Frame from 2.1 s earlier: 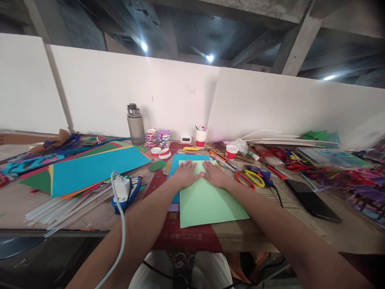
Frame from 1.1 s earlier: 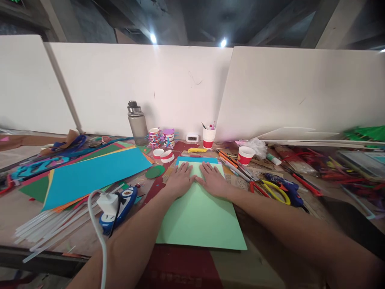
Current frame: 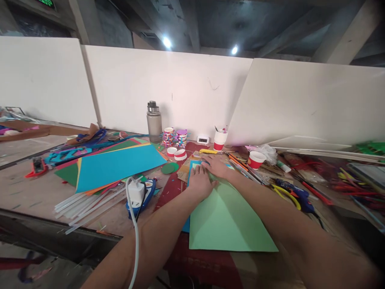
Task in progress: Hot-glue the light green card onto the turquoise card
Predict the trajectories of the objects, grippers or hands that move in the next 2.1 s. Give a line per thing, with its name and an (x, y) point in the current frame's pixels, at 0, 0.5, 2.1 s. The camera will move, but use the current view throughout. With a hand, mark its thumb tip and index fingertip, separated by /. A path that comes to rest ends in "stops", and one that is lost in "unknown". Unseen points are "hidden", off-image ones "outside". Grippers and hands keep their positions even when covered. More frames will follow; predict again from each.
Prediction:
light green card: (224, 212) (224, 212) (224, 199)
left hand: (217, 179)/(205, 167) (209, 172)/(198, 163) (197, 159)/(207, 168)
right hand: (202, 163)/(200, 158) (213, 177)/(216, 164) (247, 175)/(241, 178)

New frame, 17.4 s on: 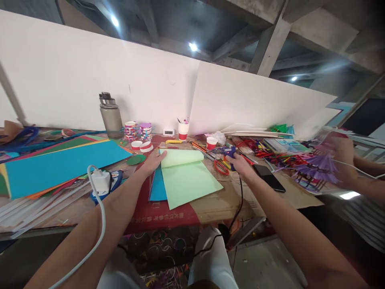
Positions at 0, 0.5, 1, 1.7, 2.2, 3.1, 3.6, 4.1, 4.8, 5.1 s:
light green card: hidden (188, 170) (191, 176) (187, 180) (186, 182) (186, 180) (183, 181) (180, 178) stops

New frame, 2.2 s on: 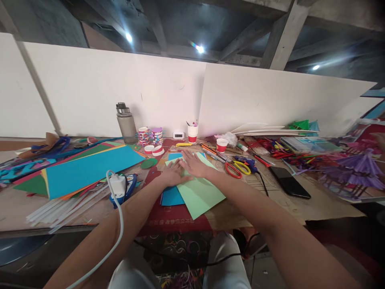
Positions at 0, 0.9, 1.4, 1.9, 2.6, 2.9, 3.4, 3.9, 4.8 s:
light green card: (197, 185) (197, 183) (194, 184) (191, 181) (192, 179) (192, 179) (192, 178) (192, 178) (198, 178)
left hand: (193, 179)/(187, 164) (192, 176)/(186, 164) (180, 162)/(171, 155) (180, 162)/(172, 155) (185, 168)/(176, 161) (184, 168)/(175, 161) (182, 168)/(176, 161) (185, 171)/(187, 163) (181, 156)/(187, 160)
right hand: (182, 164)/(184, 154) (202, 170)/(204, 159) (183, 174)/(189, 163) unknown

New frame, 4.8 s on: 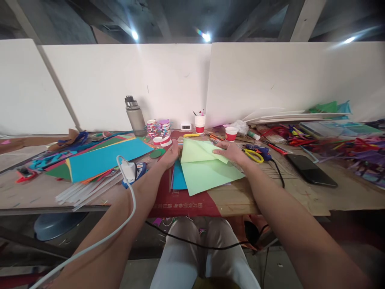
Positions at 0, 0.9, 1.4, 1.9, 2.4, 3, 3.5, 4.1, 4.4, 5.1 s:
blue hot glue gun: (261, 152) (261, 152) (267, 144) (273, 136) (222, 130) (221, 139) (217, 147) (215, 149) (212, 151) (226, 145)
left hand: (186, 143)/(193, 148) (193, 154)/(191, 148) (192, 151)/(190, 147) unknown
right hand: (213, 152)/(214, 150) (205, 168)/(205, 168) (254, 142)/(256, 143) (259, 143)/(265, 141) (222, 138)/(220, 138) (221, 147)/(220, 145) (219, 154)/(220, 157) (218, 155)/(218, 156) (215, 157)/(214, 155) (226, 151)/(229, 149)

